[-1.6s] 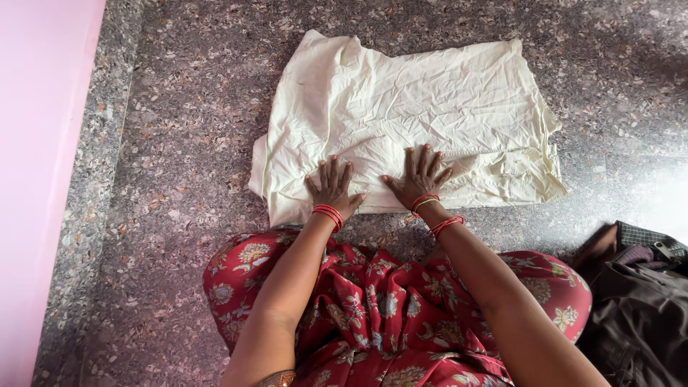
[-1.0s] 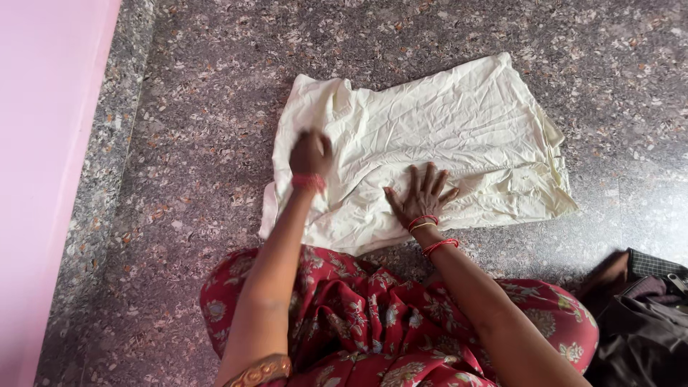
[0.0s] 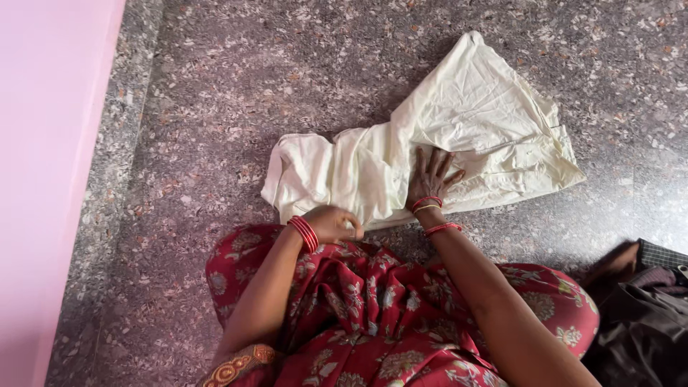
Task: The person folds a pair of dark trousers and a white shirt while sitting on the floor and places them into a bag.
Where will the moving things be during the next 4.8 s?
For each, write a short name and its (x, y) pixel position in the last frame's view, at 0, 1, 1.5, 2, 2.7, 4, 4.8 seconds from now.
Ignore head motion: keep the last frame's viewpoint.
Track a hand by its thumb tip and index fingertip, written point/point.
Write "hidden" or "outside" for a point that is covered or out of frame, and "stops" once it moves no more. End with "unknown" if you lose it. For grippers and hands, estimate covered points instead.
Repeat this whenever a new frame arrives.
white shirt: (425, 140) (400, 188) (392, 172) (399, 175) (391, 180) (402, 165) (397, 163)
left hand: (354, 233)/(350, 220) (328, 166)/(314, 163) (241, 147)/(249, 136) (309, 148)/(299, 129) (326, 153)/(310, 139) (343, 160)/(330, 145) (262, 158)/(260, 161)
right hand: (417, 175)/(421, 146) (437, 126)/(433, 104) (513, 135)/(508, 134) (499, 157)/(504, 144) (433, 162)/(458, 139) (440, 187)/(447, 165) (406, 218)/(421, 173)

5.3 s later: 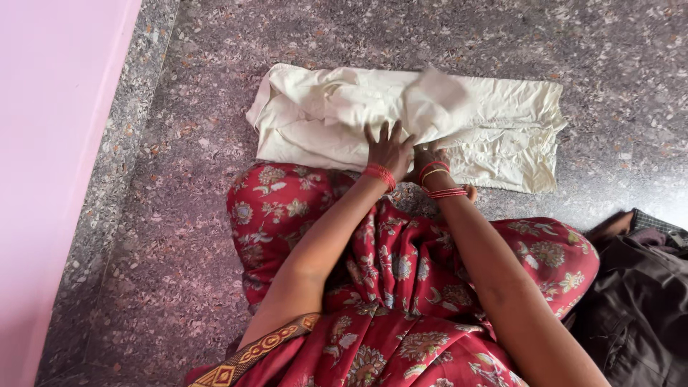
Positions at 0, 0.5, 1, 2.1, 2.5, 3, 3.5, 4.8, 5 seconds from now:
white shirt: (406, 116) (408, 122) (409, 122) (405, 119) (405, 123) (401, 118) (401, 118) (397, 120) (390, 113)
left hand: (409, 150)/(409, 139) (372, 271)/(343, 258) (359, 233)/(366, 215) (365, 127)/(360, 118) (355, 152)/(349, 126) (335, 124)/(328, 102) (339, 130)/(328, 113) (272, 87)/(268, 100) (300, 78)/(297, 106)
right hand: (401, 180)/(418, 137) (402, 179)/(420, 139) (402, 178)/(421, 139) (457, 122)/(462, 116) (443, 123)/(458, 113) (524, 127)/(519, 125) (539, 106)/(529, 106) (629, 117)/(651, 86) (638, 117)/(659, 84)

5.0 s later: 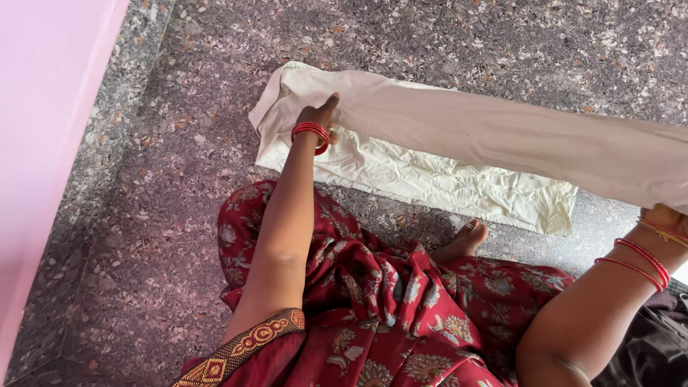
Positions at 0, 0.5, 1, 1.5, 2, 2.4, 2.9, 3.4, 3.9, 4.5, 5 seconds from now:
white shirt: (419, 140) (425, 133) (408, 137) (411, 136) (400, 132) (428, 141) (412, 132) (412, 130) (411, 137) (403, 132) (393, 125)
left hand: (333, 97)/(324, 122) (306, 57)/(304, 56) (316, 79)/(284, 64) (366, 95)/(352, 69) (397, 138)/(384, 102) (411, 151)/(406, 120) (386, 135)/(384, 135) (415, 150)/(385, 124) (411, 126)/(401, 125) (407, 95)/(404, 90) (371, 89)/(374, 84)
right hand: (655, 171)/(674, 144) (666, 159)/(682, 138) (601, 166)/(626, 156) (480, 149)/(497, 135) (508, 165)/(554, 170) (565, 162)/(578, 160) (406, 167)/(425, 131) (406, 197)/(422, 169) (434, 182)/(423, 167) (430, 179)/(435, 165) (399, 172)/(407, 143)

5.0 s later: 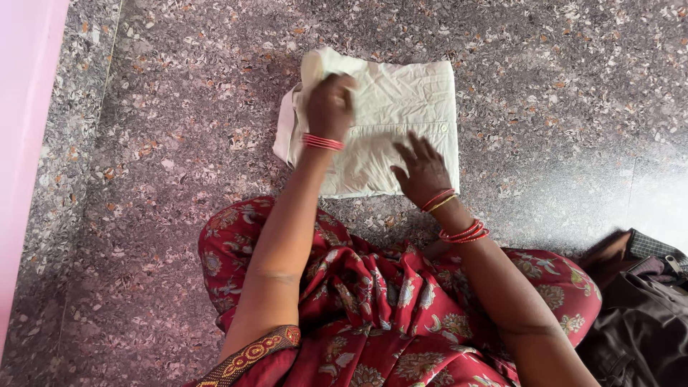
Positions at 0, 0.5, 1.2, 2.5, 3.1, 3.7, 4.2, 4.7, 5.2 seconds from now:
white shirt: (374, 127) (390, 124) (416, 134) (396, 171) (397, 166) stops
left hand: (346, 92)/(349, 87) (357, 128)/(340, 91) (332, 150)/(327, 124) (343, 142)/(324, 148) (341, 147)/(343, 145) (378, 170)/(373, 168) (339, 145)/(338, 139) (353, 139)/(349, 143) (351, 159)/(327, 132)
right hand: (386, 173)/(390, 143) (422, 158)/(444, 127) (393, 231)/(400, 182) (451, 155)/(459, 147) (435, 160)/(437, 149) (394, 180)/(405, 173) (405, 174)/(411, 165) (397, 176)/(407, 172) (450, 175)/(450, 173)

